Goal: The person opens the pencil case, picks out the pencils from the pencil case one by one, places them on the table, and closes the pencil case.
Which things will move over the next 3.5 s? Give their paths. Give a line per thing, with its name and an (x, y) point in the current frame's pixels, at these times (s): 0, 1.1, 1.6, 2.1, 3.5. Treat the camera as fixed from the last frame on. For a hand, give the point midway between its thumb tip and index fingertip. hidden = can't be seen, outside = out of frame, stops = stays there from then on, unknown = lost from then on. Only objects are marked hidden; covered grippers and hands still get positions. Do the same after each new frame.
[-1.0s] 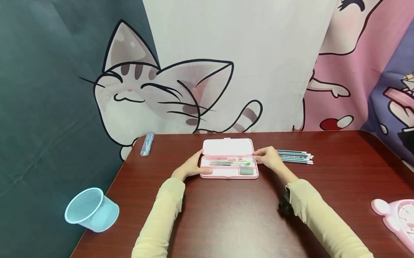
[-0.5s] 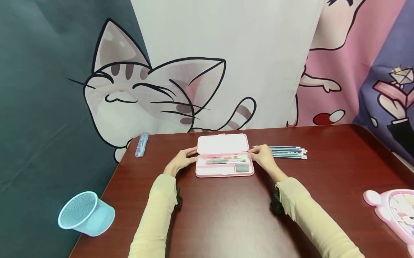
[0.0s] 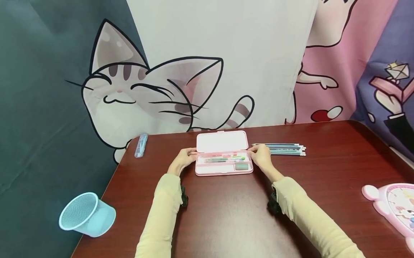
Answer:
right hand: (249, 152) (248, 142) unknown

